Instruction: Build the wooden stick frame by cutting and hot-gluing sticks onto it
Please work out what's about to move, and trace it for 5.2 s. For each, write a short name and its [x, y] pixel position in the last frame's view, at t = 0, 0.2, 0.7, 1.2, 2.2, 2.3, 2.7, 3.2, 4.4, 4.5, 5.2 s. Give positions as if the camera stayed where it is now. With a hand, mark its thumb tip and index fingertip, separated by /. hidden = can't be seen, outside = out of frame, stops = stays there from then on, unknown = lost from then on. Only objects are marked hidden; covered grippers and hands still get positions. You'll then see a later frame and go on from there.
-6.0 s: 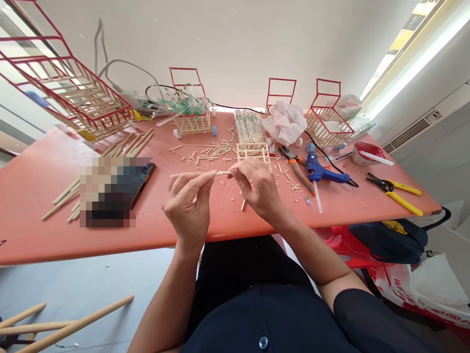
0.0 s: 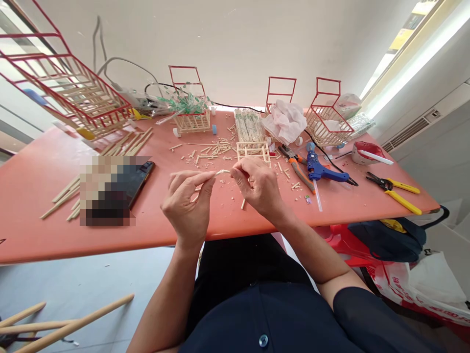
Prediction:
small angled wooden stick piece: [222, 171] [222, 171] [222, 171] [220, 173] [223, 174] [223, 174] [223, 175] [222, 171] [243, 138] [244, 138] [244, 142]
left hand: [214, 175]/[216, 175] [213, 175]/[216, 174] [214, 175]/[215, 175] [211, 174]/[212, 175] [214, 175]/[217, 176] [215, 175]/[217, 176] [214, 176]/[217, 176] [214, 175]/[216, 173] [239, 141]/[238, 141] [239, 142]/[238, 142] [236, 145]/[236, 144]
right hand: [228, 167]/[234, 180] [228, 168]/[233, 178] [226, 169]/[232, 178] [225, 169]/[232, 181] [228, 166]/[241, 185] [228, 165]/[240, 185] [227, 167]/[239, 185] [226, 168]/[233, 180] [250, 136]/[250, 144] [250, 136]/[250, 145] [253, 133]/[262, 155]

